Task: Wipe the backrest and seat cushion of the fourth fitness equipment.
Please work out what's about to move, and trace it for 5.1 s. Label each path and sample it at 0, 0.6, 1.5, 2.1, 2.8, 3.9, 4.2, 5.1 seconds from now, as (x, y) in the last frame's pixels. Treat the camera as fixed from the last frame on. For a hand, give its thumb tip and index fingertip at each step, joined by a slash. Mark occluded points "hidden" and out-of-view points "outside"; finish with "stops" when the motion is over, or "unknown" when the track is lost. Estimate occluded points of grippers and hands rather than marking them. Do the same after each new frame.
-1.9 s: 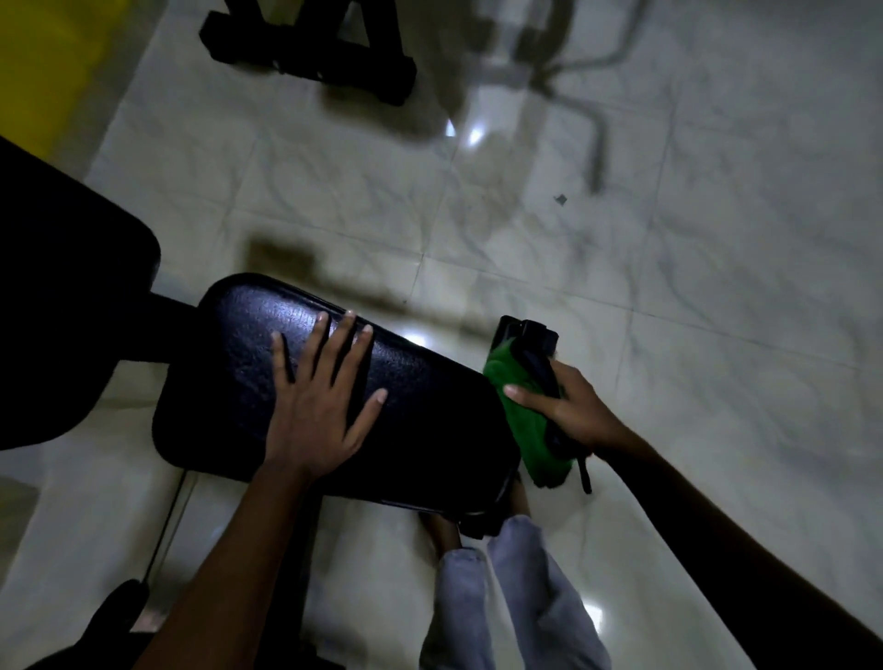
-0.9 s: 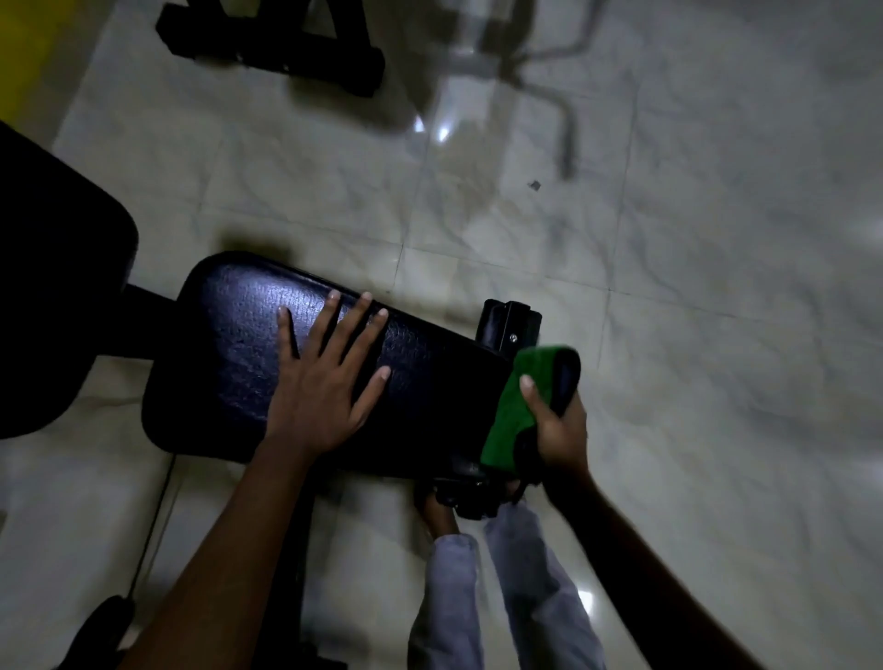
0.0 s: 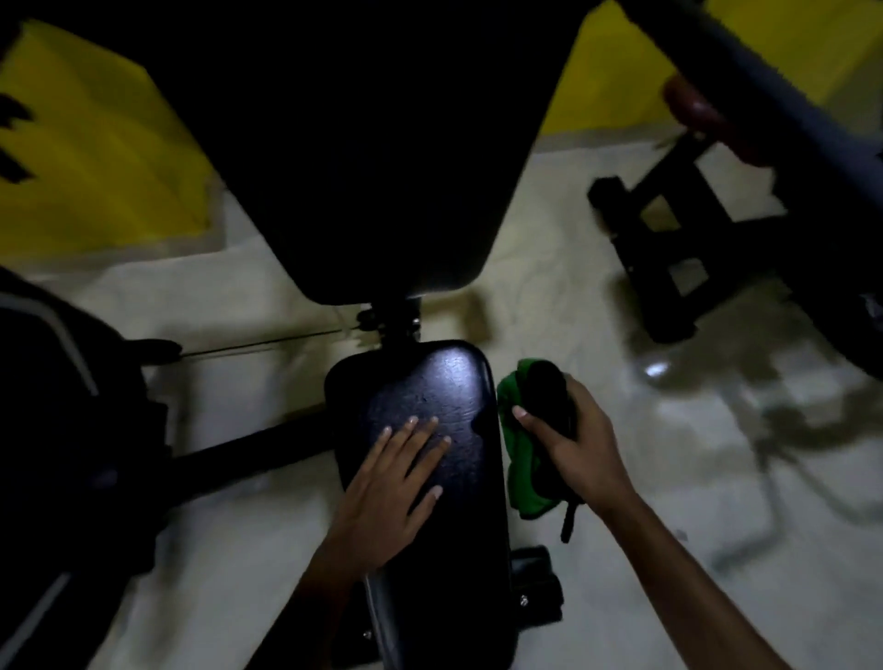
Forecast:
green and black cleaning cloth: (537, 437) (416, 343) (353, 344) (336, 518) (362, 607) (373, 648) (340, 526) outside
left hand: (437, 485)/(442, 437) (447, 496)/(434, 443) (448, 495)/(415, 463) (454, 509)/(409, 500) (460, 560)/(419, 548) (470, 623)/outside (455, 615)/outside outside
right hand: (509, 408)/(528, 379) (372, 339)/(371, 281) (334, 354)/(323, 349) (338, 526)/(325, 525) (363, 619)/(357, 631) (374, 664)/outside (344, 533)/(347, 542) outside

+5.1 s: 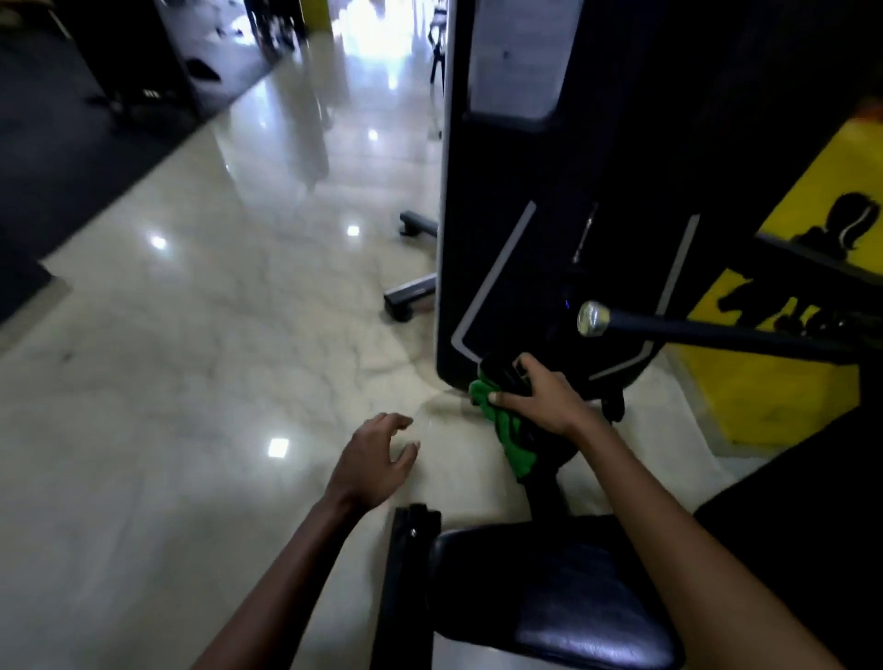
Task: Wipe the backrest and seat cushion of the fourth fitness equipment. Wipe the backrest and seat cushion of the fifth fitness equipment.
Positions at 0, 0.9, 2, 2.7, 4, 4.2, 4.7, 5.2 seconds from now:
green and black cleaning cloth: (513, 421) (268, 159) (239, 43) (242, 11) outside outside outside (487, 3)
left hand: (418, 442)/(412, 424) (118, 143)/(122, 132) (140, 29)/(140, 28) (188, 2)/outside outside outside outside outside
right hand: (490, 398)/(515, 386) (209, 117)/(273, 80) (205, 17)/(237, 7) outside outside outside outside outside

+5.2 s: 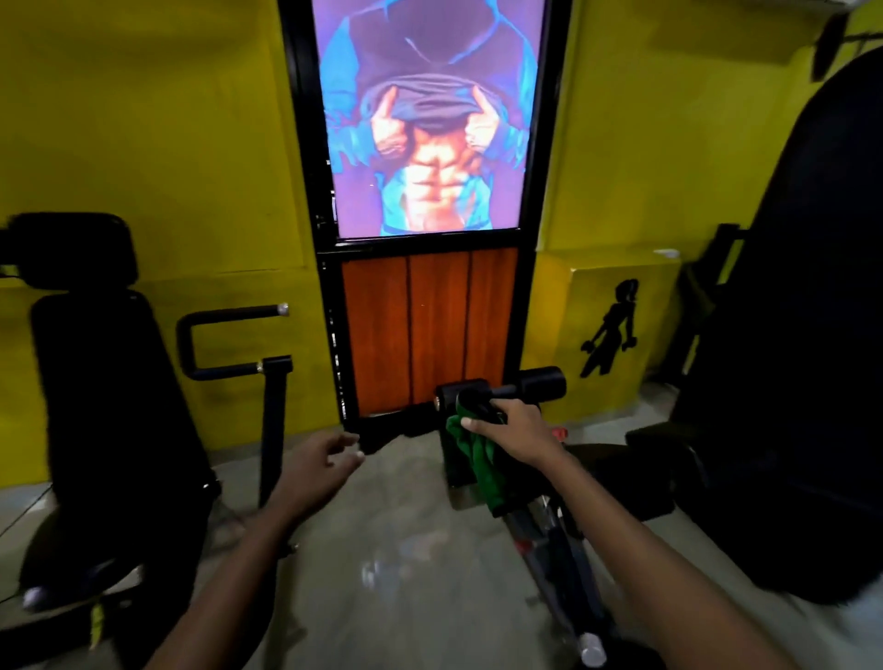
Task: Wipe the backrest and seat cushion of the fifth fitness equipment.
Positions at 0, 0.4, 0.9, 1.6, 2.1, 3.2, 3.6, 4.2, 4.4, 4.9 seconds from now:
green and black cleaning cloth: (490, 456) (492, 378) (518, 333) (632, 340) (674, 394) (737, 449) (738, 449) (729, 448) (763, 453) (710, 453)
left hand: (358, 452)/(354, 438) (405, 357)/(405, 343) (454, 304)/(457, 293) (588, 312)/(600, 310) (655, 356)/(671, 358) (740, 423)/(760, 425) (737, 422)/(754, 421) stops
right hand: (460, 420)/(473, 416) (468, 350)/(482, 351) (504, 302)/(518, 307) (633, 316)/(644, 329) (689, 368)/(703, 386) (752, 434)/(762, 455) (740, 428)/(779, 456) (736, 432)/(766, 455) (768, 436)/(796, 450) (720, 440)/(745, 465)

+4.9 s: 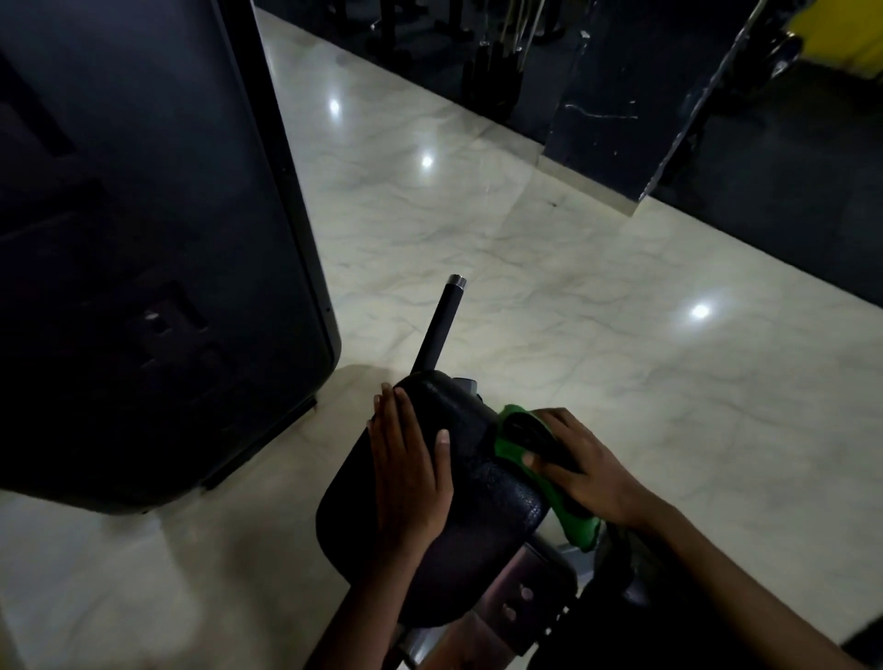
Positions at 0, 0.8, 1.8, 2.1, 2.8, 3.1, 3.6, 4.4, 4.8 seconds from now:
green and black cleaning cloth: (546, 470) (564, 484) (539, 428) (482, 387) (458, 369) (413, 379) (454, 381) (511, 530) (512, 501)
left hand: (442, 426)/(401, 388) (509, 450)/(511, 428) (492, 452)/(499, 419) (459, 433)/(445, 391) (442, 437)/(396, 394) (443, 438)/(397, 398) (432, 452)/(399, 403) (448, 447)/(454, 402) (449, 447)/(454, 401)
right hand: (522, 453)/(518, 418) (557, 464)/(560, 474) (508, 414)/(504, 426) (464, 360)/(459, 372) (418, 352)/(423, 358) (374, 370)/(382, 369) (438, 367)/(437, 364) (473, 562)/(523, 516) (484, 520)/(520, 469)

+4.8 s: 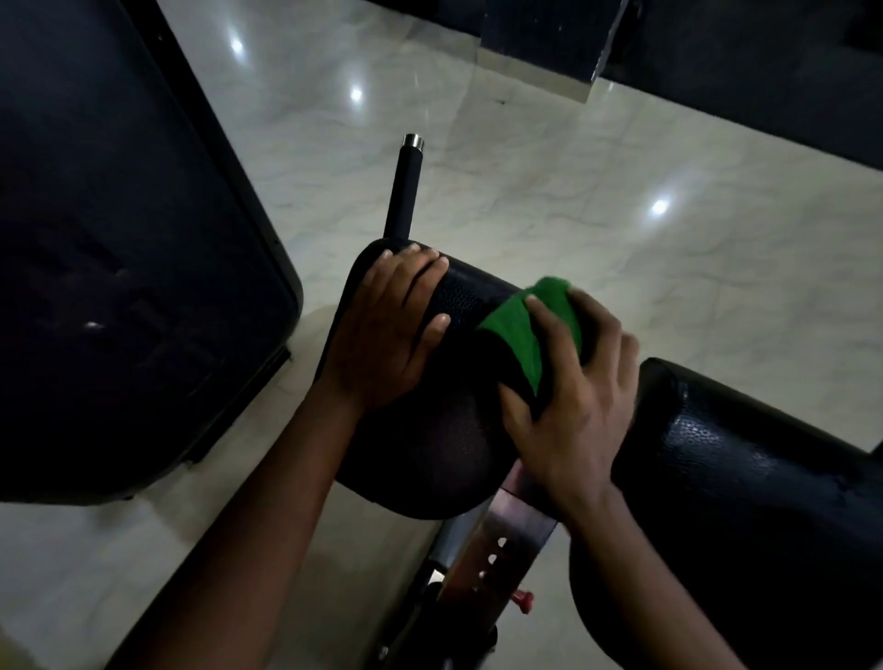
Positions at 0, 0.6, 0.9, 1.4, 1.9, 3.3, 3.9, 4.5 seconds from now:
green and black cleaning cloth: (533, 343) (490, 343) (475, 412) (435, 348) (406, 366) (340, 378) (340, 440) (356, 476)
left hand: (442, 306)/(438, 256) (395, 361)/(392, 304) (377, 403)/(364, 348) (372, 434)/(332, 399) (375, 451)/(331, 423) (417, 458)/(440, 458) (446, 472)/(393, 516) (461, 468)/(399, 517)
right hand: (502, 372)/(536, 303) (475, 396)/(478, 321) (466, 442)/(433, 391) (441, 386)/(385, 332) (420, 403)/(367, 370) (378, 404)/(311, 417) (373, 468)/(318, 486) (375, 494)/(324, 506)

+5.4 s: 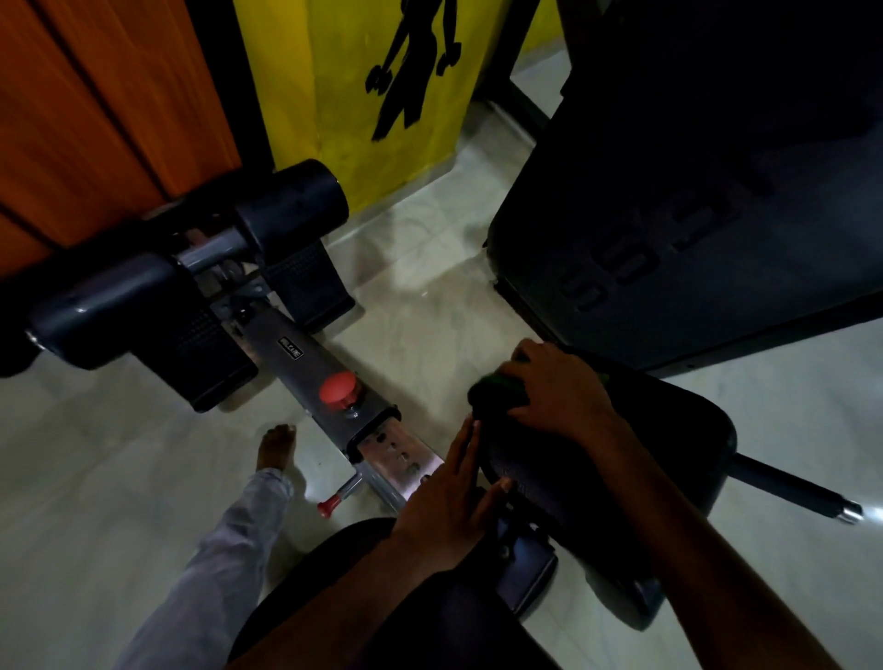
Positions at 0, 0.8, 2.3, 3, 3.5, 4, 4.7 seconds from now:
green and black cleaning cloth: (508, 392) (723, 412) (605, 402) (552, 365) (519, 342) (497, 388) (486, 428)
left hand: (512, 479)/(484, 413) (566, 461)/(580, 406) unknown
right hand: (501, 396)/(497, 354) (676, 365)/(675, 372) (537, 389)/(587, 372) unknown

